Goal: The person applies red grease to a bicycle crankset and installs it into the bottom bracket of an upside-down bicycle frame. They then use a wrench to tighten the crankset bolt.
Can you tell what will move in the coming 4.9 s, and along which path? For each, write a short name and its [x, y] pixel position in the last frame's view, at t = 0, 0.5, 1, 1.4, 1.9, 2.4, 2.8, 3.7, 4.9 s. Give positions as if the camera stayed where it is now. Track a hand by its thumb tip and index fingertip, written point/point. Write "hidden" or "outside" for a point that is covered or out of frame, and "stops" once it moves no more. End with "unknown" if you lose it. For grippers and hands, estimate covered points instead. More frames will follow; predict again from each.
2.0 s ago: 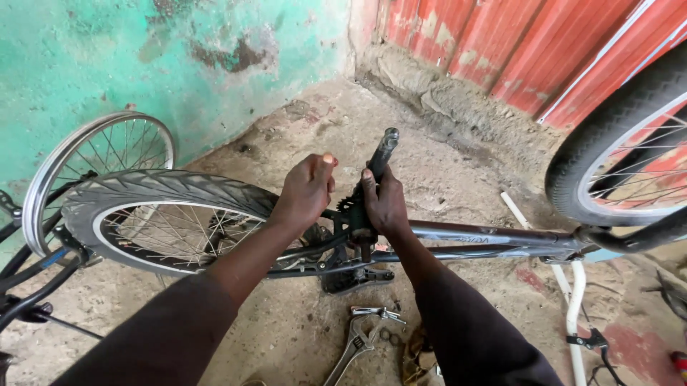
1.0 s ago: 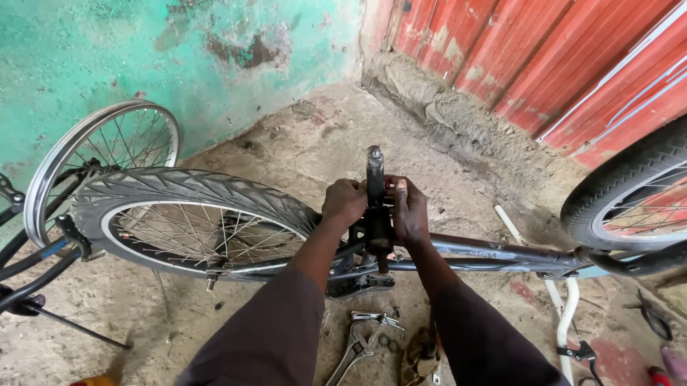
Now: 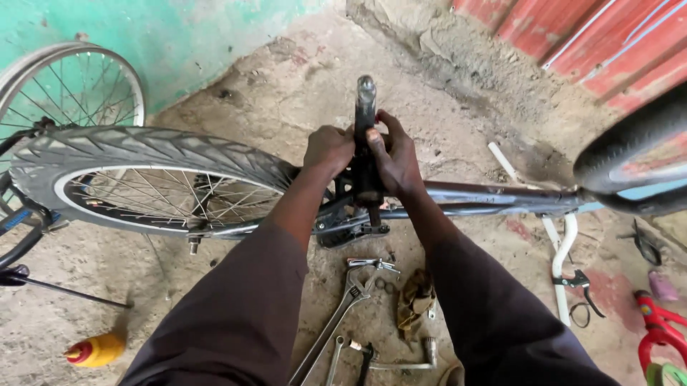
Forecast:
black crank arm with sprocket and spindle: [365, 118] [354, 128] [352, 133] [352, 122] [352, 121] [350, 119] [350, 119] [348, 119] [343, 121]
round metal bottom bracket cup: hidden hidden hidden hidden [347, 238] [364, 244] [361, 248] hidden [361, 217]
left hand: [352, 126]/[350, 149] [335, 126]/[345, 137] [333, 131]/[345, 126] [301, 140]/[311, 128] [335, 242]/[332, 231] [346, 231]/[358, 216] [329, 229]/[357, 208] [347, 219]/[356, 200] [328, 188]/[362, 199]
right hand: [371, 128]/[374, 116] [390, 123]/[373, 118] [393, 123]/[370, 117] [391, 120]/[370, 117] [389, 119]/[377, 112] stops

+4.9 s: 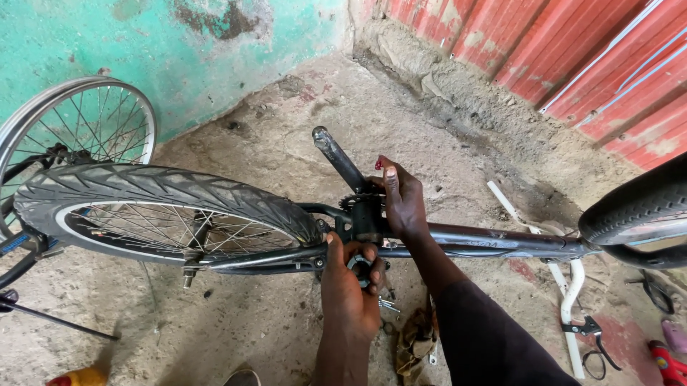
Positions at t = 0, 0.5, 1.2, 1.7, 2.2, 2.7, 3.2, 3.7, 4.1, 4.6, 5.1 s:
round metal bottom bracket cup: [361, 269] [330, 268] [328, 218] [327, 184] [323, 181] [319, 191] [322, 189] [326, 187] [326, 183] stops
left hand: [327, 236]/[362, 250] [307, 239]/[330, 236] [339, 132]/[309, 157] [354, 138]/[352, 171] [340, 126]/[352, 168] [337, 123]/[351, 166] [334, 127]/[341, 167] [331, 118]/[354, 170] [338, 119]/[358, 167] stops
right hand: [389, 168]/[382, 160] [385, 169]/[378, 162] [384, 171]/[367, 168] [393, 170]/[376, 165] [397, 176]/[418, 168] [309, 203]/[353, 164] [322, 195]/[350, 156] [395, 278]/[413, 278] [382, 271]/[391, 271] [376, 256]/[388, 261] [369, 253]/[395, 259]

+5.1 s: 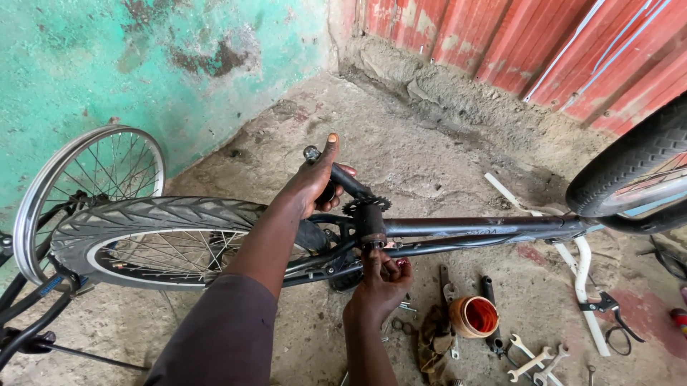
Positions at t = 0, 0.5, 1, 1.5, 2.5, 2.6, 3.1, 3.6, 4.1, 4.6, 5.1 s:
left hand: [331, 134]/[355, 175] [328, 134]/[354, 175] [324, 131]/[354, 174] [325, 132]/[354, 173] [321, 132]/[352, 174] [320, 132]/[353, 173] [313, 133]/[349, 170] [301, 130]/[341, 164] [297, 132]/[339, 163] stops
right hand: [376, 255]/[402, 257] [390, 258]/[407, 255] [391, 263]/[401, 261] [402, 270]/[406, 261] [401, 267]/[423, 259] [404, 265]/[424, 259] [389, 269]/[412, 259] [390, 269]/[414, 261] [390, 260]/[399, 250] [393, 262]/[384, 253] [382, 267]/[404, 259]

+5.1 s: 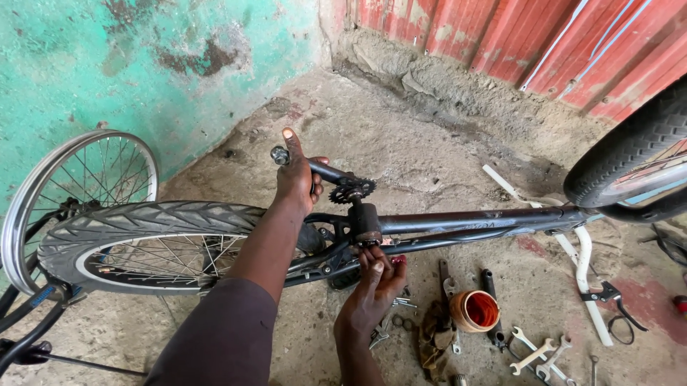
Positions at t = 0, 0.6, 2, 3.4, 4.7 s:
black crank arm with sprocket and spindle: [331, 174] [334, 175] [343, 181] stops
left hand: [284, 134]/[329, 161] [289, 131]/[333, 163] [324, 130]/[349, 176] [330, 133]/[348, 178] [335, 132]/[349, 176]
right hand: [378, 264]/[401, 255] [377, 268]/[403, 257] [369, 262]/[409, 254] [360, 269]/[370, 248] [391, 277]/[399, 253]

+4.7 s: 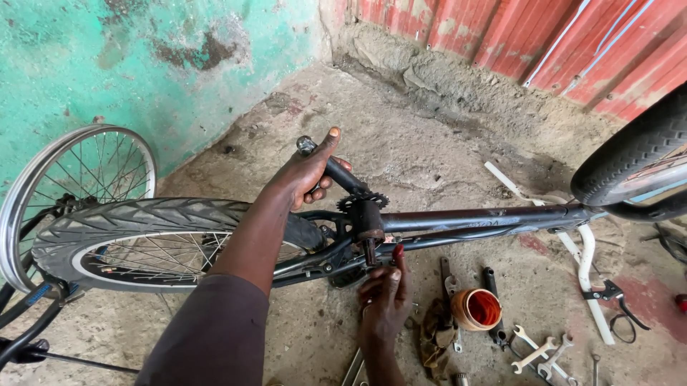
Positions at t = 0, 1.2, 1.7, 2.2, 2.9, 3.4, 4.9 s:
left hand: [334, 127]/[348, 171] [337, 152]/[351, 170] stops
right hand: [391, 273]/[399, 249] [388, 264]/[376, 241] [363, 271]/[364, 271] [386, 256]/[394, 237] [385, 258]/[383, 235] [409, 251]/[375, 232] [334, 250]/[385, 233]

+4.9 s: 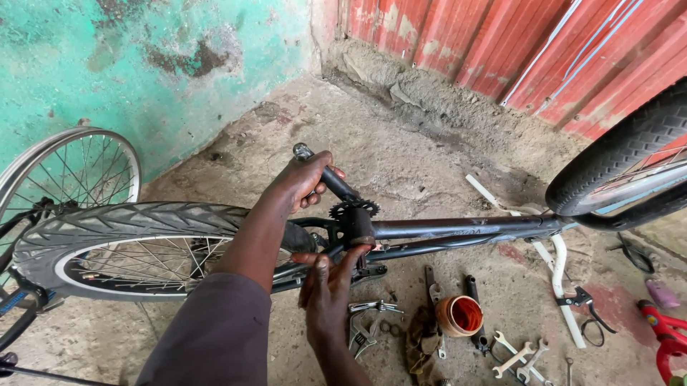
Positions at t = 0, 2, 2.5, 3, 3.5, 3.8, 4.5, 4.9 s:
dirty brown rag: [423, 338] hidden hidden [376, 375] [359, 346] [347, 329] [342, 337] [346, 341]
left hand: [329, 159]/[343, 177] [342, 141]/[343, 177] [347, 146]/[346, 179] [342, 144]/[349, 182] [342, 148]/[350, 184] stops

